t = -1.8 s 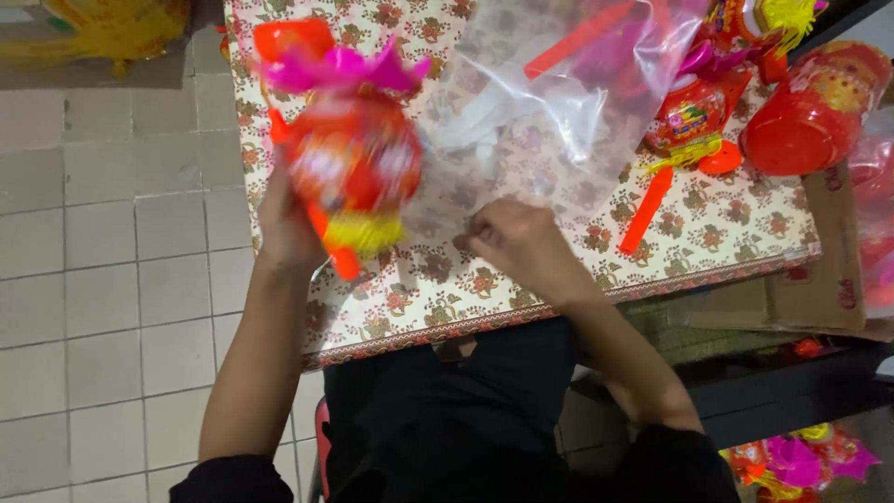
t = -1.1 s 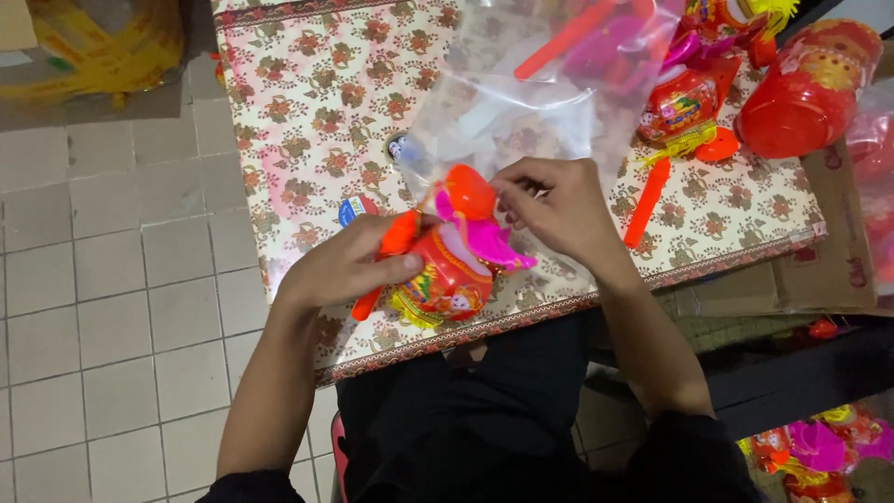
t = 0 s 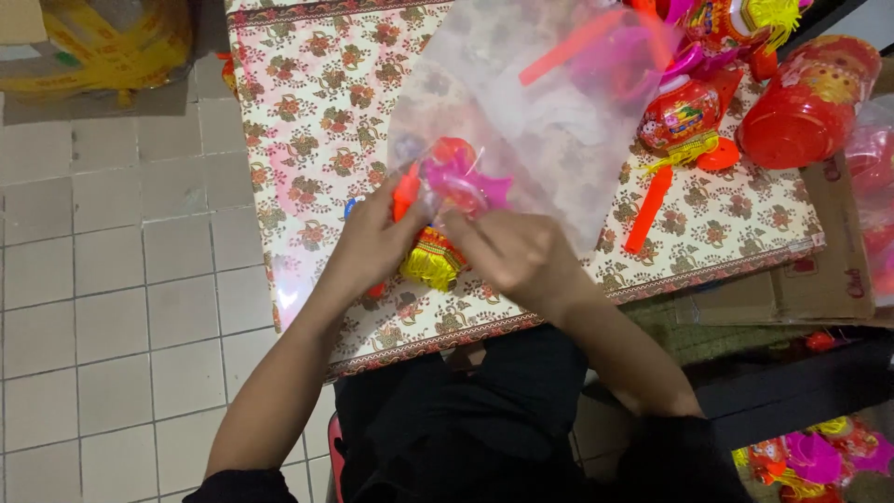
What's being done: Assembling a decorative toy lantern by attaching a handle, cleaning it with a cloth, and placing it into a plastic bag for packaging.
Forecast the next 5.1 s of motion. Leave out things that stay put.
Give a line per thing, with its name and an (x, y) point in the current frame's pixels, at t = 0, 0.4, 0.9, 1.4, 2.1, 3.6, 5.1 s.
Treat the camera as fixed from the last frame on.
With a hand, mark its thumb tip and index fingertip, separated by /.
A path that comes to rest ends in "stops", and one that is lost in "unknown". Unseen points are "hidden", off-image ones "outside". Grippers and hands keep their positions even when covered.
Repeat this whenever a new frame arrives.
red toy lantern with pink top, yellow tassel and orange handle: (447, 212) (450, 181) (470, 157) (491, 239) (495, 176) (522, 136) (507, 137)
clear plastic bag: (517, 126) (504, 118) (486, 97) (499, 106) (483, 90) (513, 79) (479, 68)
left hand: (443, 214)/(426, 183) (415, 168)/(434, 154) (469, 200)/(414, 110) (501, 290)/(514, 191) (511, 206)/(488, 99) (527, 219)/(501, 122) (418, 71)/(401, 7)
right hand: (457, 219)/(450, 220) (439, 226)/(433, 212) (497, 185)/(493, 177) (534, 178)/(530, 171) (544, 169)/(545, 151) (592, 101)/(603, 78) (639, 55)/outside

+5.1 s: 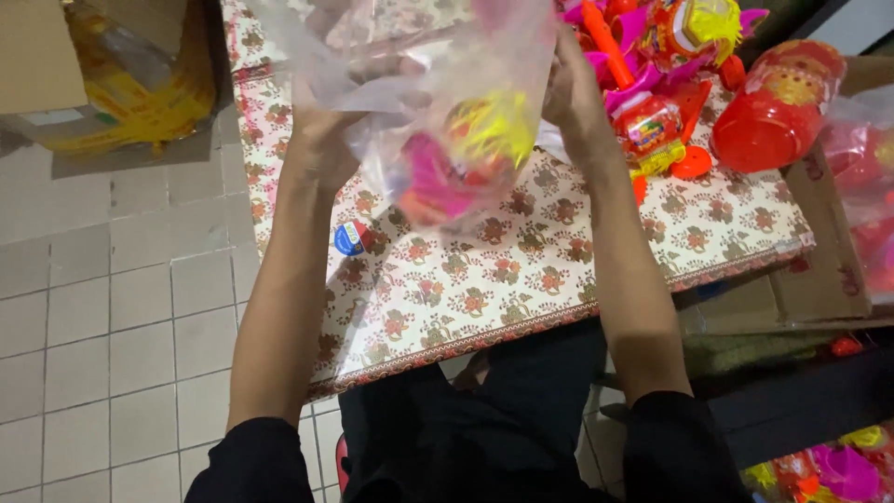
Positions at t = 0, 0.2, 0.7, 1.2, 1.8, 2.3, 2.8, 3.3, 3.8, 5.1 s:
red toy lantern with pink top, yellow tassel and orange handle: (465, 156) (442, 174) (505, 87) (468, 83) (468, 132) (474, 147) (451, 176) (462, 190) (459, 186) (473, 149)
clear plastic bag: (433, 98) (435, 106) (508, 62) (477, 45) (473, 65) (481, 83) (488, 88) (501, 95) (468, 96) (462, 107)
left hand: (376, 105)/(363, 52) (358, 76)/(358, 66) (434, 103)/(453, 78) (347, 64)/(371, 96) (384, 74)/(392, 38) (337, 42)/(368, 51) (348, 62)/(353, 27) (377, 59)/(382, 18) (310, 28)/(310, 30) (340, 49)/outside
right hand: (563, 77)/(539, 4) (510, 95)/(509, 105) (627, 11)/(617, 0) (573, 64)/(555, 58) (547, 88)/(550, 79) (596, 54)/(617, 45) (576, 74)/(572, 77) (577, 93)/(601, 89) (585, 54)/(553, 65) (561, 58)/(599, 37)

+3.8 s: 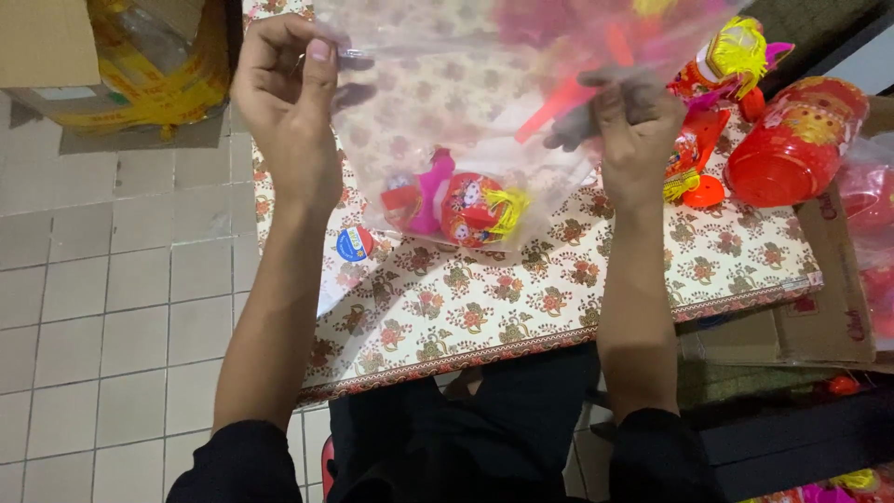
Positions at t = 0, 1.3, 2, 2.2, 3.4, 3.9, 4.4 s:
red toy lantern with pink top, yellow tassel and orange handle: (465, 205) (483, 165) (462, 127) (460, 119) (495, 72) (503, 59) (504, 57)
clear plastic bag: (482, 115) (475, 122) (463, 106) (462, 101) (485, 105) (482, 90) (486, 90)
left hand: (324, 38)/(325, 38) (355, 56)/outside (370, 72)/(358, 49) (354, 60)/(341, 38) (411, 135)/(358, 43) (407, 120)/(357, 30) (400, 131)/(386, 70)
right hand: (605, 80)/(571, 87) (579, 79)/(619, 61) (581, 80)/(584, 66) (594, 82)/(589, 77) (577, 90)/(620, 38) (530, 130)/(630, 44) (529, 108)/(620, 40)

